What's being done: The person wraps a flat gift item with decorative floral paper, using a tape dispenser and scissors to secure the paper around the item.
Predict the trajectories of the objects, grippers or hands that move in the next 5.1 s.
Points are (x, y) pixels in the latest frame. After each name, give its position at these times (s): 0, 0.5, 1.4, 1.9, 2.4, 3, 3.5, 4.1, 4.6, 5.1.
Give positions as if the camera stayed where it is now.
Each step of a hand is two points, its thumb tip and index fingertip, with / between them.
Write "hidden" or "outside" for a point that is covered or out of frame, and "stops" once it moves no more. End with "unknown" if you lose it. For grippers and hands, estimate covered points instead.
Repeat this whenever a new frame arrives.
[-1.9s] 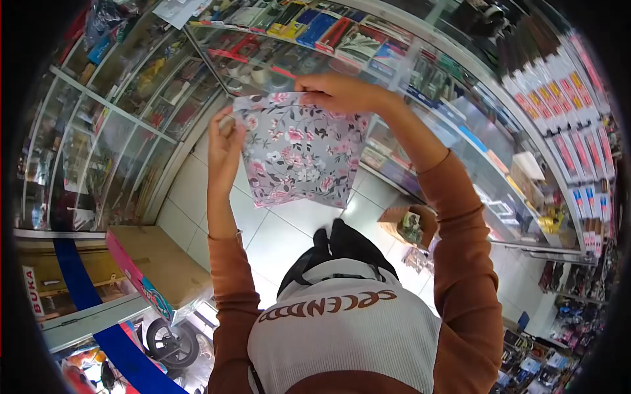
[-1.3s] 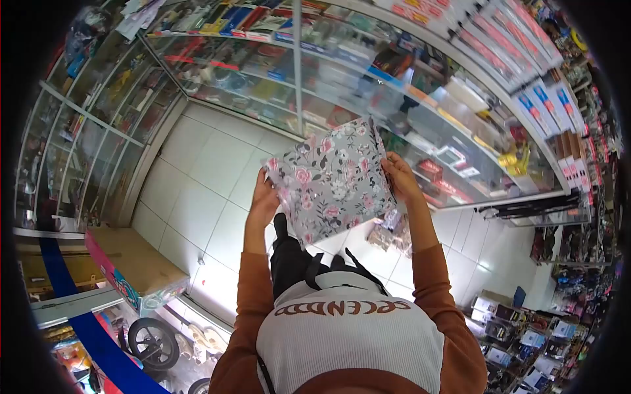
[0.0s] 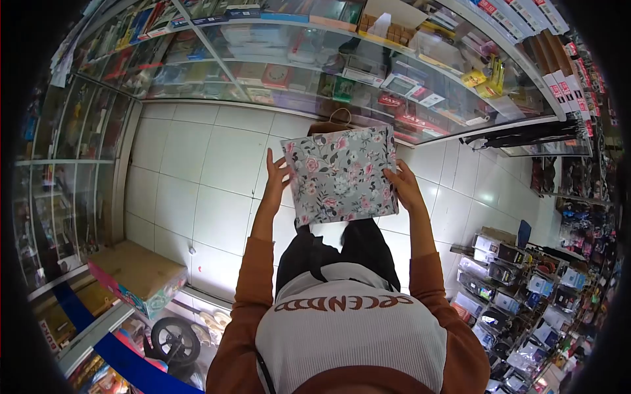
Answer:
grey floral wrapped package: (342, 175) (404, 167) (382, 175) (375, 176) (375, 176) hidden hidden hidden hidden hidden
left hand: (287, 165)/(268, 150) (316, 233)/(300, 231) (374, 256)/(365, 252) (361, 253)/(351, 251) (312, 240)/(310, 244) (151, 242)/(153, 240) (67, 176)/(75, 163) unknown
right hand: (385, 172)/(385, 164) (412, 165)/(415, 158) (396, 185)/(407, 184) (383, 198)/(386, 191) (346, 180)/(344, 175) (172, 121)/(171, 118) unknown

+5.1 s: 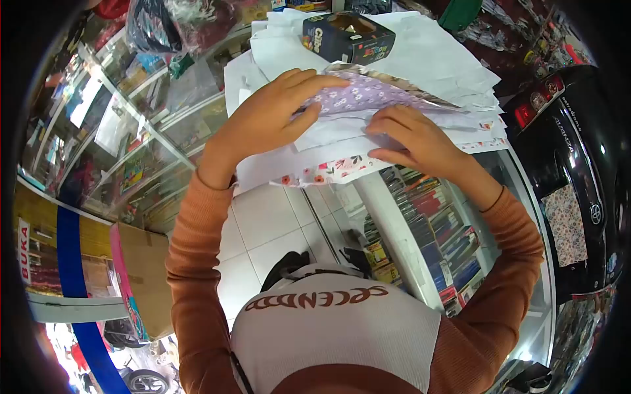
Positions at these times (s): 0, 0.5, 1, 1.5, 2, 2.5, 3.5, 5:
wrapping paper sheet with pink and orange flowers: (340, 148) (340, 148) (353, 145) (352, 123) (367, 98) (342, 49) (389, 227) (480, 259)
stack of wrapping paper sheets: (370, 79) (368, 67) (374, 80) (367, 74) (364, 57) (393, 130) (398, 100) (398, 100)
left hand: (316, 111)/(346, 85) (313, 111)/(336, 83) (321, 134)/(342, 118) (324, 104)/(350, 102) (329, 88)/(356, 83) (266, 61)/(269, 42) (281, 276)/(296, 286) (439, 246)/(458, 242)
right hand: (375, 157)/(374, 133) (376, 96)/(379, 88) (389, 155)/(386, 141) (395, 125)/(388, 108) (443, 66)/(428, 45) unknown

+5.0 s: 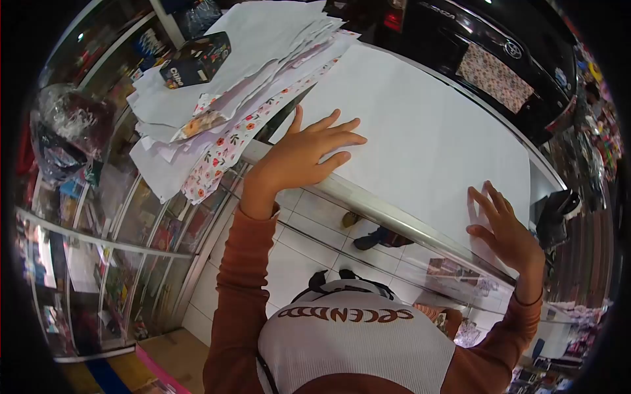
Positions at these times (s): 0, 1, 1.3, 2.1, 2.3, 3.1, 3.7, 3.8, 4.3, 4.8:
wrapping paper sheet with pink and orange flowers: (414, 148) (421, 127) (424, 140) (437, 150) (440, 155) (439, 161) (412, 150) (414, 149) (421, 146) (424, 135)
left hand: (344, 157)/(361, 143) (356, 178)/(354, 146) (353, 180)/(352, 145) (440, 217)/(447, 187) (464, 220)/(444, 185) (463, 222)/(452, 175) (437, 232)/(439, 185) (425, 220)/(438, 181) (420, 171)/(417, 119) (399, 168)/(414, 152)
right hand: (469, 233)/(473, 191) (507, 220)/(491, 181) (487, 247)/(482, 218) (500, 258)/(499, 243) (517, 252)/(519, 236) (568, 238)/(558, 204) (456, 216)/(458, 184) (456, 214)/(464, 184) (451, 217)/(466, 183) (471, 225)/(466, 187)

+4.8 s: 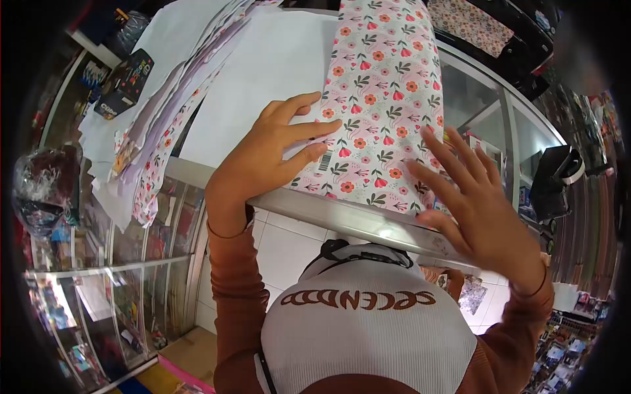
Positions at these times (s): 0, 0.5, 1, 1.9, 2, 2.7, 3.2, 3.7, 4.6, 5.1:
wrapping paper sheet with pink and orange flowers: (340, 103) (347, 101) (341, 97) (334, 110) (334, 103) (334, 110) (350, 104) (346, 101) (360, 118) (359, 127)
left hand: (319, 151)/(337, 126) (331, 175)/(335, 121) (333, 182)/(338, 123) unknown
right hand: (421, 217)/(412, 164) (384, 191)/(357, 155) (383, 202)/(355, 161) (405, 67)/(431, 46) (404, 64)/(431, 44) (403, 77)/(410, 44) (379, 206)/(378, 145) (386, 192)/(382, 143) (421, 85)/(433, 61) unknown

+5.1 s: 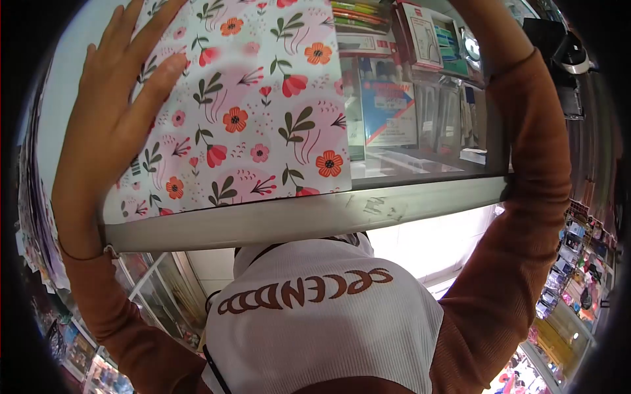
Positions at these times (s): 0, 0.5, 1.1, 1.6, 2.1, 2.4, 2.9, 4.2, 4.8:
wrapping paper sheet with pink and orange flowers: (188, 57) (198, 67) (162, 45) (137, 58) (114, 72) (127, 53) (89, 64) (94, 72) (95, 79)

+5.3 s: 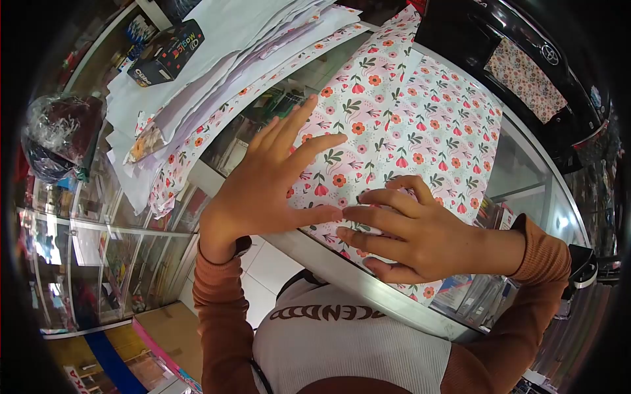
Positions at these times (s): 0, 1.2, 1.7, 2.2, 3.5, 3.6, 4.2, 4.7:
left hand: (330, 211)/(341, 142) (323, 188)/(333, 134) (333, 221)/(336, 135) (338, 231)/(356, 168) (332, 231)/(358, 208) (328, 230)/(356, 204) (316, 203)/(343, 160) (312, 204)/(341, 161)
right hand: (370, 260)/(345, 236) (374, 265)/(354, 238) (376, 265)/(355, 240) (376, 265)/(365, 237) (412, 125)/(409, 72) (380, 186)/(362, 137) (385, 196)/(363, 175) (384, 205)/(355, 193)

